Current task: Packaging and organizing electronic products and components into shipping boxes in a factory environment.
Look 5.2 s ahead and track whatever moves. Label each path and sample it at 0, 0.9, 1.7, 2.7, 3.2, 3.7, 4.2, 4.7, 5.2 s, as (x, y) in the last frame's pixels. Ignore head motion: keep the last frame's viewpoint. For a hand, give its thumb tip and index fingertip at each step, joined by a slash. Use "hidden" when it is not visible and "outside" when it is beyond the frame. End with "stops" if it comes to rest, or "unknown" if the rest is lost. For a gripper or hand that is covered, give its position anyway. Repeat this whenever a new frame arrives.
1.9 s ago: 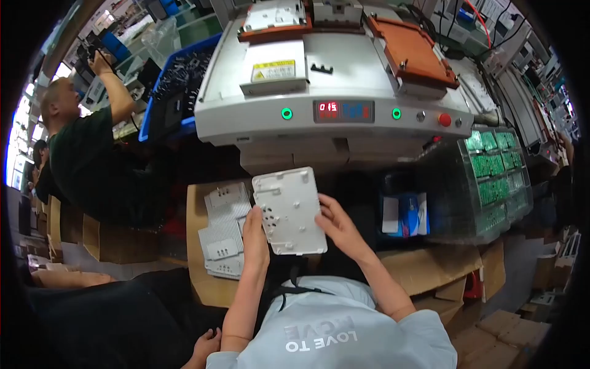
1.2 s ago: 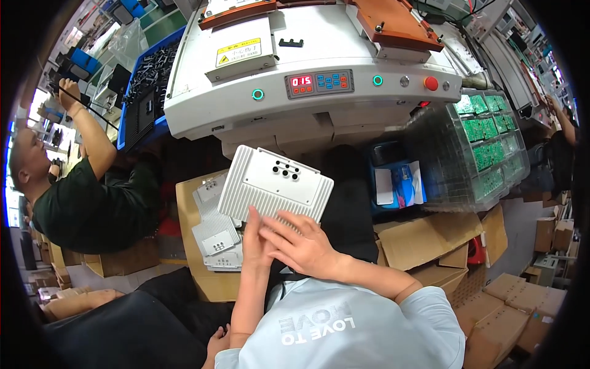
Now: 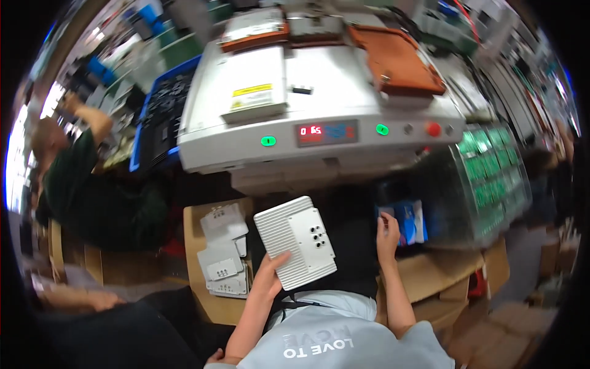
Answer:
white ribbed housing: (295, 243) (253, 239) (277, 239) (305, 245) (313, 257) (301, 263) (454, 51) (399, 50) (402, 54)
small white cover plate: (385, 216) (385, 216) (385, 216) (373, 247) (333, 257) hidden hidden hidden hidden
small black plastic insert: (301, 90) hidden hidden (333, 242) hidden hidden hidden hidden hidden
left hand: (288, 254)/(289, 241) (262, 255)/(256, 236) (276, 258)/(271, 237) (296, 250)/(298, 238) (307, 259)/(309, 244) (271, 233)/(308, 241) (266, 242)/(289, 234) (257, 251)/(270, 240) (261, 243)/(273, 234)
right hand: (382, 220)/(383, 214) (311, 139)/(313, 139) (304, 227)/(301, 214) (388, 227)/(385, 220) (328, 236)/(329, 227) (334, 283)/(333, 268) (467, 42)/(461, 45) (412, 43)/(416, 52) (417, 44)/(415, 57)

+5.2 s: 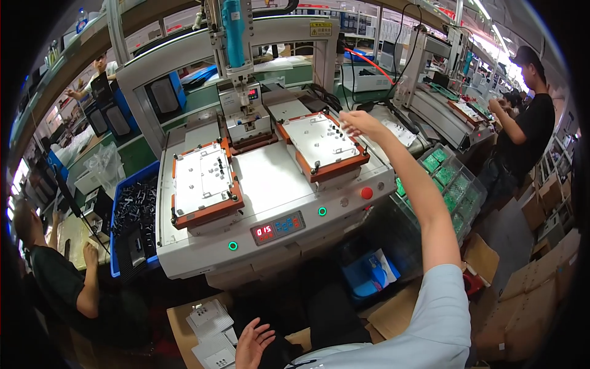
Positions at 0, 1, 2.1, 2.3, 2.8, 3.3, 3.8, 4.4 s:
left hand: (250, 330)/(258, 320) (256, 325)/(262, 316) (220, 349)/(214, 346) (217, 368)/(208, 368) outside/(240, 367) outside/(238, 368) (239, 368)/(239, 366) outside
right hand: (339, 118)/(340, 129) (326, 113)/(322, 117) (368, 156)/(371, 143) (337, 217)/(340, 198) (327, 226)/(334, 210) (272, 211)/(271, 201) (241, 179)/(247, 169) (224, 132)/(237, 134)

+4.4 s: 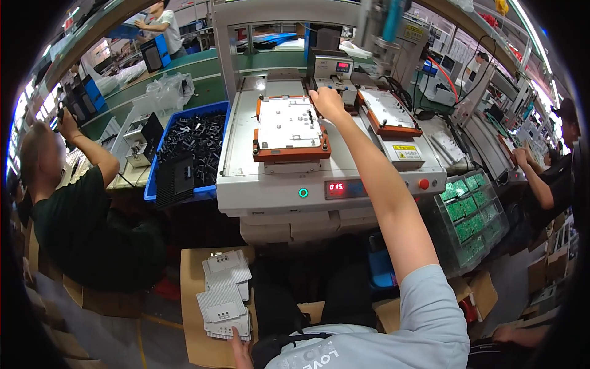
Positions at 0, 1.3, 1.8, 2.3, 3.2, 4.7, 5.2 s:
white ribbed housing: (289, 123) (463, 151) (446, 152) (452, 149) stops
open cardboard box of white parts: (443, 302) (443, 302) (443, 302) (443, 302) (443, 302) (428, 327) (455, 330)
left hand: (235, 330)/(231, 328) (240, 287)/(240, 283) (242, 266)/(239, 260) (218, 333)/(223, 338) (206, 307)/(204, 305) (361, 296)/(369, 286) (382, 303)/(380, 297)
right hand: (309, 91)/(317, 98) (478, 165)/(470, 162) (461, 156)/(455, 159) (467, 170)/(463, 165) (336, 278)/(332, 277) (387, 342)/(391, 341) (380, 312)/(381, 309)

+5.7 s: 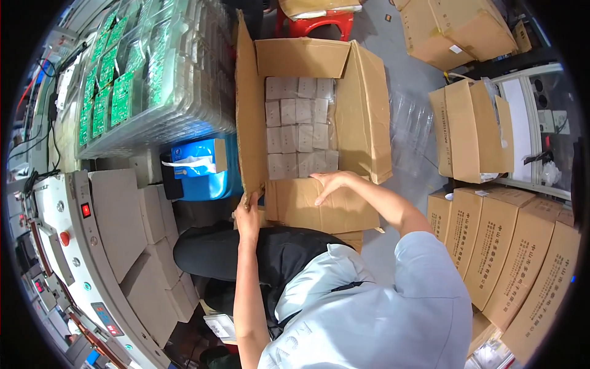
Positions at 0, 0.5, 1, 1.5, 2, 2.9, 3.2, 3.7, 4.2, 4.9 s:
open cardboard box of white parts: (309, 129) (309, 133) (312, 124) (322, 109) (318, 120) (332, 129) (325, 126) (322, 128) (314, 113) (336, 108)
left hand: (255, 194)/(251, 192) (260, 179)/(258, 175) (254, 171)/(254, 172) (282, 172)/(281, 169) (277, 197)/(270, 190) (283, 208)/(274, 177) (282, 202)/(268, 172) (289, 204)/(277, 176) (297, 195)/(277, 167) (292, 189)/(279, 174)
right hand: (319, 204)/(312, 174) (336, 197)/(332, 166) (369, 200)/(366, 190) (389, 164)/(392, 156) (339, 166)/(339, 175) (354, 194)/(353, 194) (364, 186)/(363, 185) (320, 175)/(331, 159) (313, 165)/(324, 151) (308, 166)/(317, 162)

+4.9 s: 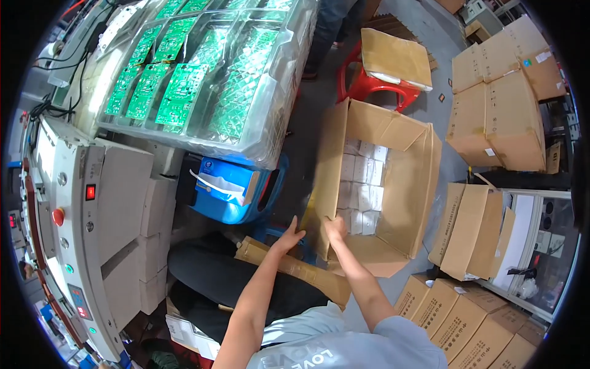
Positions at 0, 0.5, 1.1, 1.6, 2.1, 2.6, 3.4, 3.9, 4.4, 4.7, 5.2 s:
open cardboard box of white parts: (373, 186) (365, 181) (342, 178) (322, 194) (317, 225) (333, 204) (285, 285) stops
left hand: (295, 235)/(288, 216) (271, 253)/(272, 237) (236, 268)/(242, 259) (237, 272)/(239, 264) (239, 281)/(236, 274) (248, 281)/(243, 273) (250, 271)/(248, 263) stops
right hand: (318, 219)/(327, 217) (311, 198)/(315, 194) (266, 207)/(276, 196) (265, 225)/(272, 206) (292, 237)/(286, 227) (307, 220)/(307, 218) (273, 235)/(282, 225) (41, 161)/(50, 148) (27, 149)/(33, 139) (26, 155)/(36, 142) (29, 195)/(32, 166)

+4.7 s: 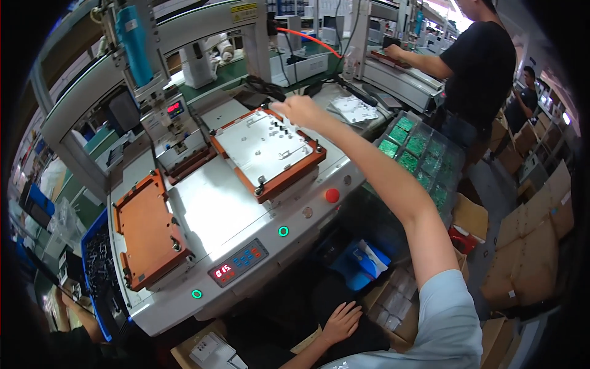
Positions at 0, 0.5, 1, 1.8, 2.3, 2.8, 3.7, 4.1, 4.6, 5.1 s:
white ribbed housing: (264, 147) (263, 144) (255, 143) (357, 105) (387, 125) hidden hidden hidden hidden hidden
open cardboard box of white parts: (401, 300) (401, 300) (401, 300) (401, 300) (401, 300) (409, 295) (406, 294) (404, 288) stops
left hand: (357, 322)/(361, 313) (358, 321)/(363, 314) (356, 321)/(359, 315) (357, 324)/(362, 317) (354, 323)/(360, 315) (402, 273)/(410, 263) (366, 312)/(374, 305) (354, 306)/(353, 302) (357, 298)/(349, 301) (370, 296)/(360, 298)
right hand: (276, 110)/(285, 115) (272, 138)/(287, 127) (273, 135)/(281, 134) (365, 99)/(363, 103) (420, 151)/(409, 151) (389, 325)/(385, 327) (375, 342)/(374, 337) (377, 328)/(373, 325) (382, 308)/(388, 308) (373, 302)/(375, 306)

